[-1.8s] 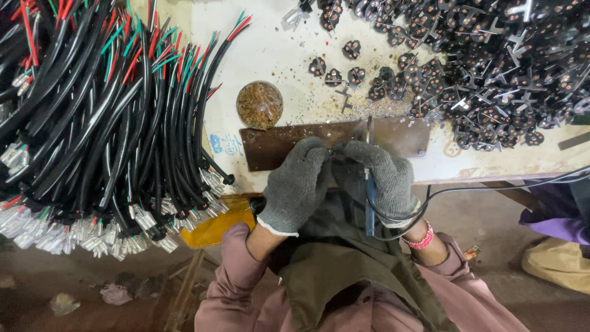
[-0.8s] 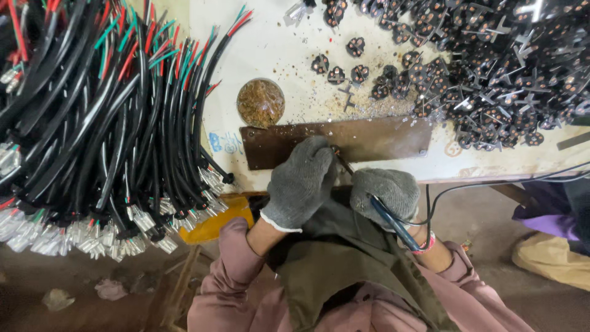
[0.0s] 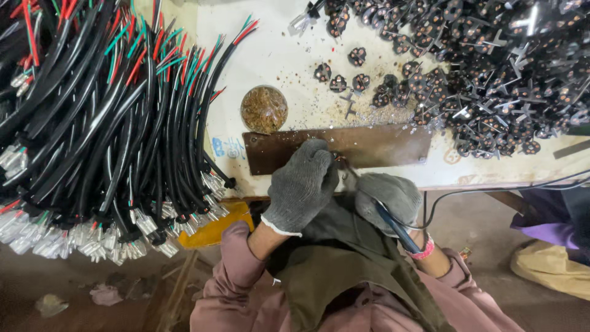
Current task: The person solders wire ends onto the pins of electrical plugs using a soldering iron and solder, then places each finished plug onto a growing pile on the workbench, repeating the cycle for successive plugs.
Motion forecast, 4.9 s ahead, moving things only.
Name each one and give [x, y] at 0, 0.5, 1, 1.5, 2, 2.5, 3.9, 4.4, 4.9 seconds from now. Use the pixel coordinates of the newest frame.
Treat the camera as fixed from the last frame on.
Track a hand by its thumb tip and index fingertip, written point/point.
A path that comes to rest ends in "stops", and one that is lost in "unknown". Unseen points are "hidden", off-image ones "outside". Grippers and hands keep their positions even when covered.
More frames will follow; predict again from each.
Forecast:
blue-handled soldering iron: [383, 211] [382, 211] [383, 212] [409, 190] [359, 117] [366, 167] [386, 182] [400, 165] [393, 166]
black cable with round plug: [336, 158] [335, 157] [334, 159] [336, 155] [300, 157] [302, 156] [312, 175] hidden hidden
left hand: [333, 165]/[328, 158] [332, 164]/[328, 157] [334, 166]/[328, 162] [332, 164]/[328, 157] [301, 153]/[296, 155] [301, 155]/[298, 157] [304, 186]/[295, 172] [283, 141]/[280, 113] [136, 144]/[116, 143]
right hand: [358, 195]/[363, 185] [356, 195]/[360, 186] [359, 201]/[361, 186] [392, 187]/[397, 178] [351, 119]/[349, 97] [345, 149]/[359, 132] [356, 163]/[372, 150] [375, 148]/[389, 137] [370, 147]/[384, 137]

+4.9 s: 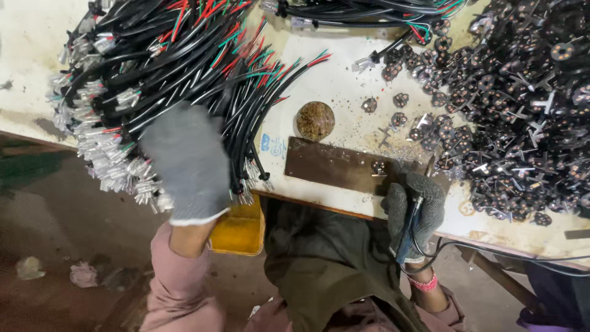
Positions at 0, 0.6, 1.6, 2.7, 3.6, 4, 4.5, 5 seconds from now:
blue-handled soldering iron: [415, 208] [432, 241] [406, 226] [405, 232] [403, 225] [403, 232] [411, 220] [405, 223]
black cable with red and green wire ends: hidden hidden [356, 208] [359, 208] [357, 236] [356, 213] [356, 208] [360, 204]
left hand: [214, 125]/[200, 120] [347, 226]/[352, 222] [344, 212]/[346, 207] [349, 217]/[350, 201] [345, 237]/[351, 226] [347, 221]/[349, 213] [348, 214]/[350, 214] [353, 211]/[354, 215]
right hand: [396, 187]/[411, 181] [390, 213]/[402, 203] [366, 212]/[390, 198] [367, 211]/[386, 207] [368, 222]/[374, 195] [364, 220]/[385, 193] [373, 209]/[394, 192] [369, 208]/[396, 193]

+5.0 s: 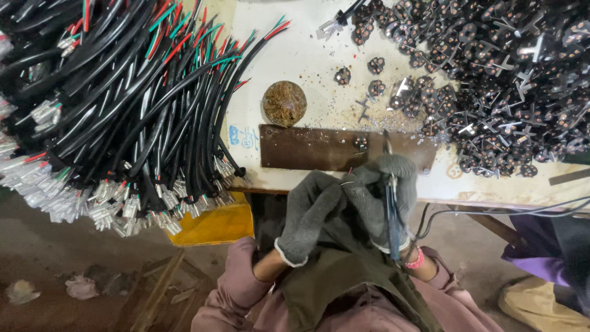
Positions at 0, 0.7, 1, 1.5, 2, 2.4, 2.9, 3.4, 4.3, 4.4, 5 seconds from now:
blue-handled soldering iron: [391, 196] [396, 180] [387, 179] [381, 188] [388, 207] [387, 207] [382, 212] [389, 208] [383, 208] [386, 203] [388, 201]
round black plug with metal pin: [360, 144] [360, 144] [356, 150] [339, 150] stops
black cable with red and green wire ends: [343, 183] [270, 147] [268, 141] [331, 160] [339, 161] stops
left hand: [337, 190]/[338, 194] [283, 145]/[279, 142] [277, 129]/[271, 129] [329, 164]/[327, 158] [337, 165]/[334, 156] [337, 166]/[334, 156] [341, 167]/[338, 164] [342, 162]/[339, 155] stops
right hand: [352, 186]/[379, 166] [361, 161]/[387, 150] [352, 162]/[376, 147] [349, 179]/[369, 156] [367, 192]/[368, 182] [363, 194]/[366, 182] [361, 203]/[366, 190] [364, 195]/[367, 183] [363, 191]/[368, 179] [362, 192]/[366, 180] [370, 187]/[369, 177]

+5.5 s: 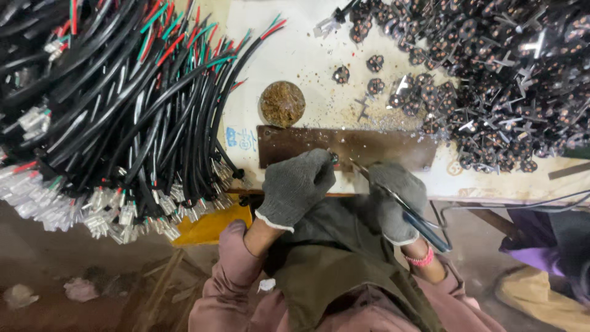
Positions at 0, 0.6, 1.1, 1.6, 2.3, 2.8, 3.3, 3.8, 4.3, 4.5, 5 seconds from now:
blue-handled soldering iron: [400, 204] [380, 206] [446, 224] [385, 182] [357, 206] [390, 201] [383, 198] [390, 195] [393, 195] [385, 196] [388, 197]
black cable with red and green wire ends: [330, 161] [332, 164] [327, 165] [330, 174] [334, 164] [343, 181] [337, 176] [337, 173] [339, 179] stops
left hand: [330, 169]/[325, 164] [332, 169]/[328, 162] [329, 171]/[327, 167] [339, 174]/[331, 169] [337, 162]/[329, 158] [339, 168]/[329, 164] [332, 183]/[331, 173] [334, 182]/[331, 172] [332, 188]/[335, 174] [332, 190]/[335, 177] [335, 190]/[334, 181]
right hand: [374, 183]/[369, 172] [360, 189]/[364, 180] [415, 185]/[404, 179] [359, 172]/[369, 159] [350, 198]/[345, 184] [350, 186]/[375, 167] [348, 189]/[367, 170] [353, 182]/[372, 162] [354, 183]/[377, 165] [351, 185]/[367, 169] [351, 184]/[376, 168]

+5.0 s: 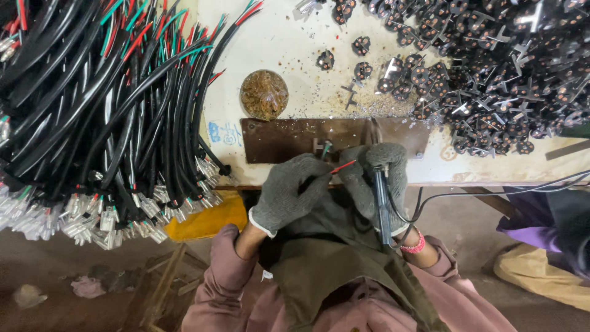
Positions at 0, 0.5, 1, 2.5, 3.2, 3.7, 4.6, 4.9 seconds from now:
blue-handled soldering iron: [381, 184] [378, 181] [386, 180] [396, 172] [363, 179] [367, 176] stops
round black plug with metal pin: [325, 147] [327, 146] [327, 143] [225, 86] [325, 153] [329, 144] stops
black cable with red and green wire ends: [330, 172] [334, 164] [336, 170] [234, 120] [312, 180] [328, 163] [329, 152] [329, 152]
left hand: [326, 180]/[325, 170] [332, 169]/[329, 161] [334, 175]/[330, 165] [240, 115]/[235, 116] [320, 183]/[320, 175] [320, 170]/[321, 157] [324, 155]/[324, 143] [325, 154]/[323, 144]
right hand: [343, 173]/[367, 155] [343, 171]/[367, 153] [348, 170]/[374, 154] [365, 157]/[388, 142] [337, 177]/[347, 159] [337, 162]/[346, 147] stops

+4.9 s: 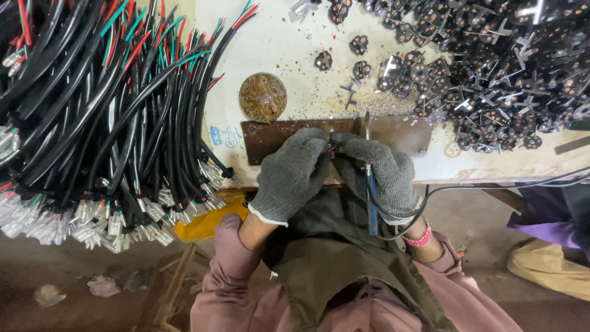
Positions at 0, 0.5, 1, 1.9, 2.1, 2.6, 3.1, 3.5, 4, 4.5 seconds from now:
blue-handled soldering iron: [371, 177] [388, 197] [372, 174] [386, 200] [388, 198] [381, 203] stops
right hand: [335, 162]/[347, 147] [368, 183]/[369, 170] [340, 166]/[355, 147] [371, 189]/[369, 180] [366, 184]/[365, 176] [361, 195]/[366, 182] [363, 194]/[367, 178] [366, 193]/[366, 179] [365, 189]/[366, 172] [359, 191]/[362, 176]

